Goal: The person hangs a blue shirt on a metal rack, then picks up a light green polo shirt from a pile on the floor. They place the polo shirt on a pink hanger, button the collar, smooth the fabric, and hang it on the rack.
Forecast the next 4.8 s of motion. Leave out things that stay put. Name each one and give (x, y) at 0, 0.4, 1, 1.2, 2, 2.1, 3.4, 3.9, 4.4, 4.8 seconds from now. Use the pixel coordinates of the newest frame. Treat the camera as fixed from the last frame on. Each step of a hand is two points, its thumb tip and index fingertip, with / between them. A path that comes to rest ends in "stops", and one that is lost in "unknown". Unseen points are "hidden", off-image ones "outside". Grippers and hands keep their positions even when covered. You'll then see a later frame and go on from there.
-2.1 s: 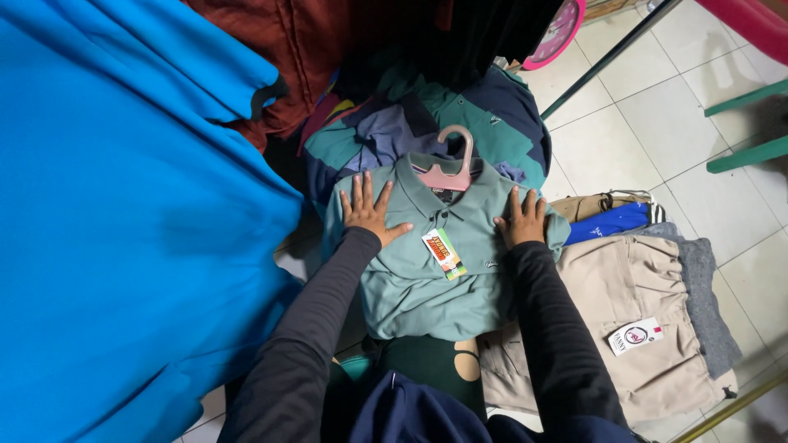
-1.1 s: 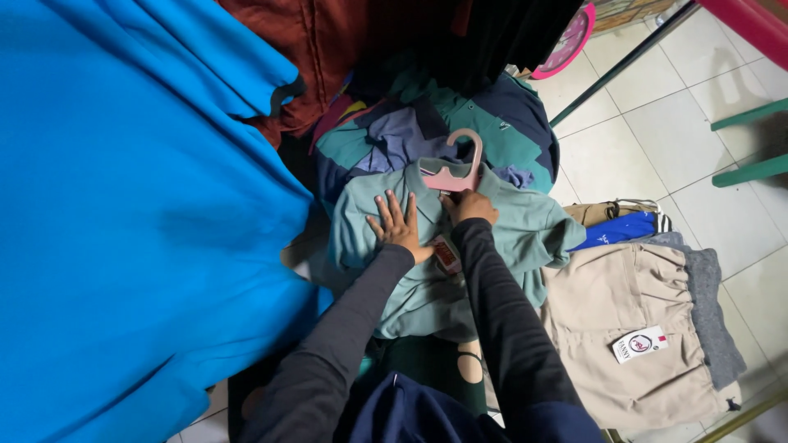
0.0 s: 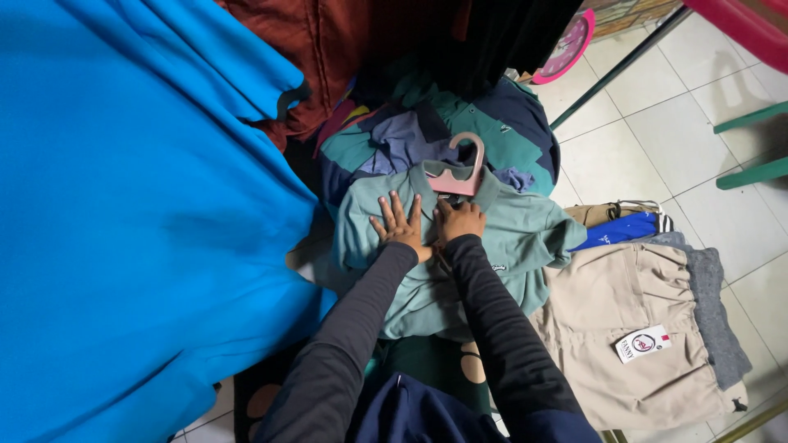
light green polo shirt with pink hanger: (443, 246) (443, 247) (446, 245) (451, 246) (452, 248) (452, 248) (437, 217) (490, 328) (454, 265) (450, 228)
left hand: (424, 247)/(416, 193) (426, 245)/(415, 192) (432, 245)/(414, 194) (435, 246)/(414, 194) (434, 246)/(414, 194) (435, 246)/(415, 194) (477, 267)/(475, 229) (462, 380)/(495, 346) (395, 247)/(414, 220) (390, 187)/(397, 162)
right hand: (435, 211)/(439, 200) (437, 212)/(453, 195) (435, 214)/(443, 200) (489, 199)/(487, 187) (507, 214)/(524, 190) (519, 204)/(526, 191) (529, 242)/(531, 212) (565, 221)/(576, 205) (608, 216)/(622, 228) (590, 195)/(608, 193)

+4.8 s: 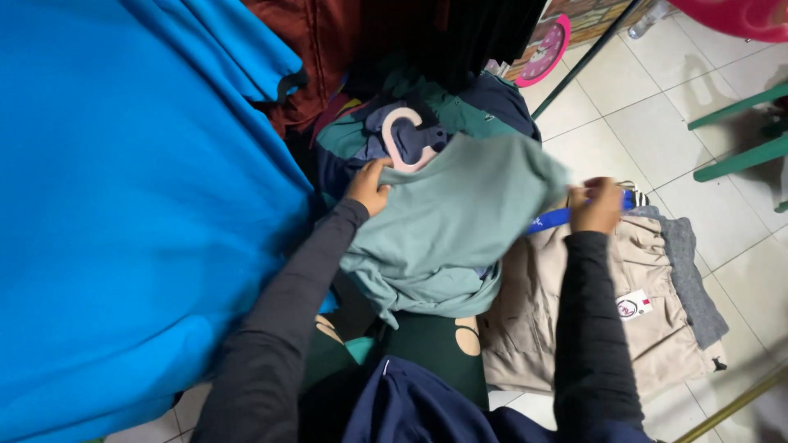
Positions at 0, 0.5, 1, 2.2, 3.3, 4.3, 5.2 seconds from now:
light green polo shirt with pink hanger: (446, 221) (435, 221) (433, 220) (433, 220) (433, 220) (434, 232) (439, 238)
left hand: (389, 187)/(394, 163) (425, 226)/(410, 179) (422, 237)/(407, 177) (421, 243)/(395, 200) (426, 239)/(415, 187) (383, 216)/(381, 209) (393, 231)/(379, 212)
right hand: (573, 187)/(589, 184) (438, 204)/(445, 170) (432, 216)/(447, 164) (423, 226)/(445, 189) (424, 200)/(443, 171) (456, 164)/(445, 150) (462, 188)/(459, 163)

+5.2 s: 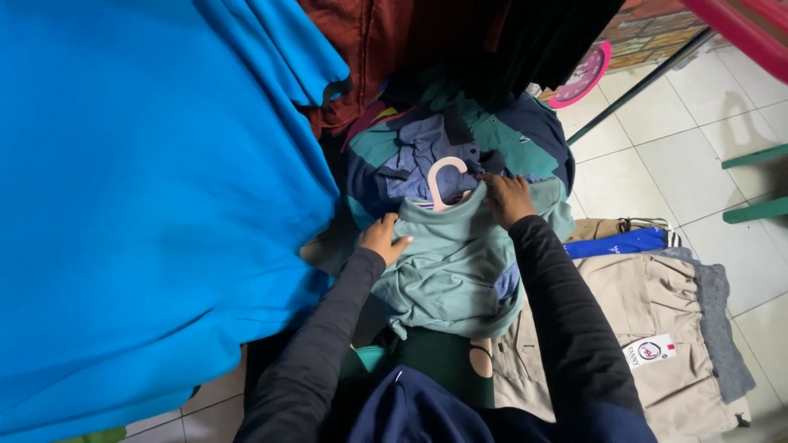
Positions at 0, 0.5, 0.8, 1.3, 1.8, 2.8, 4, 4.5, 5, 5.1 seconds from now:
light green polo shirt with pink hanger: (456, 252) (463, 250) (490, 238) (473, 274) (484, 274) (484, 246) (504, 264) (501, 270) stops
left hand: (408, 238)/(396, 217) (418, 239)/(412, 225) (451, 279)/(449, 254) (464, 195)/(489, 177) (460, 123)/(474, 130) (448, 112)/(454, 111) (441, 148)/(442, 132) (434, 164)/(415, 154) (421, 174)/(404, 164) (424, 177)/(406, 168)
right hand: (483, 203)/(482, 178) (456, 209)/(476, 200) (459, 224)/(494, 205) (519, 249)/(547, 209) (539, 281)/(550, 212) (649, 222)/(644, 189) (635, 234)/(651, 213) (651, 243)/(668, 223) (662, 260)/(684, 264) (657, 264)/(679, 253)

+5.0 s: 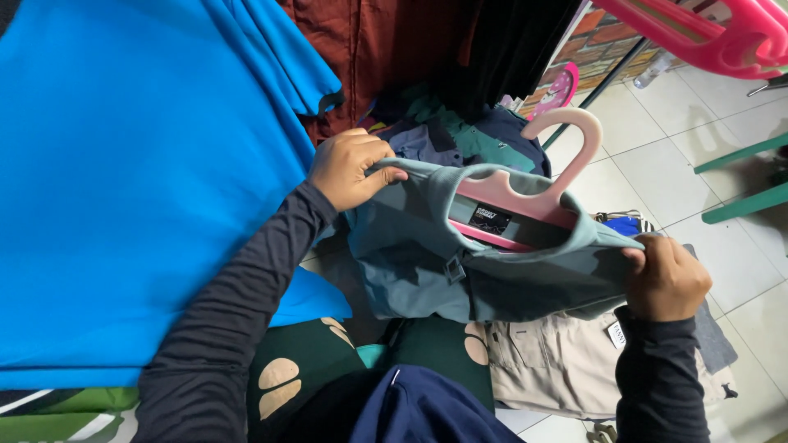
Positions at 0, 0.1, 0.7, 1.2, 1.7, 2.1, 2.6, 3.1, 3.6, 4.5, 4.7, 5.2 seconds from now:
light green polo shirt with pink hanger: (480, 258) (480, 259) (480, 266) (479, 270) (471, 263) (469, 233) (469, 230) (458, 228) stops
left hand: (404, 174)/(388, 166) (406, 175)/(390, 169) (422, 188)/(393, 190) (438, 210)/(434, 181) (447, 205)/(411, 200) (436, 148)/(399, 144) (427, 136)/(387, 135) (393, 155)/(370, 147) (383, 161)/(361, 154) (380, 155)/(349, 156) stops
right hand: (622, 240)/(643, 244) (616, 242)/(637, 235) (569, 244)/(615, 261) (562, 251)/(608, 267) (589, 243)/(611, 232) (622, 196)/(635, 182) (636, 180)/(646, 167) (635, 198)/(627, 185) (621, 213)/(639, 204) (614, 210)/(625, 197) (611, 211)/(625, 197) (619, 199)/(623, 196)

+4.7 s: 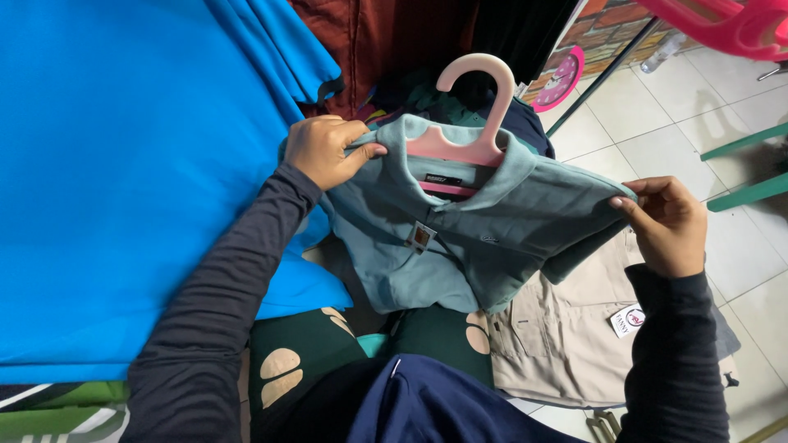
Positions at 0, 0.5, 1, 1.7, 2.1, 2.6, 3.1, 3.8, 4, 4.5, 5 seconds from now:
left hand: (383, 146)/(351, 145) (382, 146)/(348, 146) (388, 146)/(355, 147) (409, 150)/(382, 153) (405, 146)/(381, 145) (421, 124)/(401, 127) (417, 128)/(394, 133) (415, 135)/(394, 140) (414, 134)/(393, 138) (415, 137)/(376, 139) (421, 131)/(392, 125)
right hand: (617, 203)/(631, 188) (625, 191)/(629, 187) (590, 189)/(625, 167) (535, 178)/(552, 148) (541, 183)/(543, 178) (459, 230)/(449, 230) (481, 203)/(501, 198) (490, 189)/(503, 184) (471, 216)/(467, 189) (565, 170)/(574, 151) (589, 158)/(604, 141)

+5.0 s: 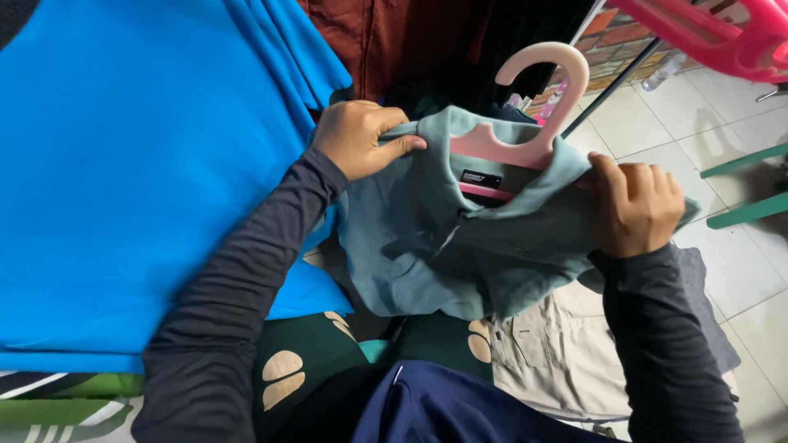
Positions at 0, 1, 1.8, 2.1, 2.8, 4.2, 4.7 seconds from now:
light green polo shirt with pink hanger: (468, 231) (497, 156) (499, 150) (494, 149) (493, 140) (405, 167) (372, 166)
left hand: (423, 141)/(395, 136) (569, 84)/outside (570, 23)/outside (582, 12)/outside (570, 49)/(594, 5) (396, 51)/(381, 27) (335, 93)/(308, 82)
right hand: (587, 166)/(600, 150) outside (636, 5)/outside (624, 24)/outside (612, 86)/(608, 45) (460, 28)/outside (443, 8)/outside

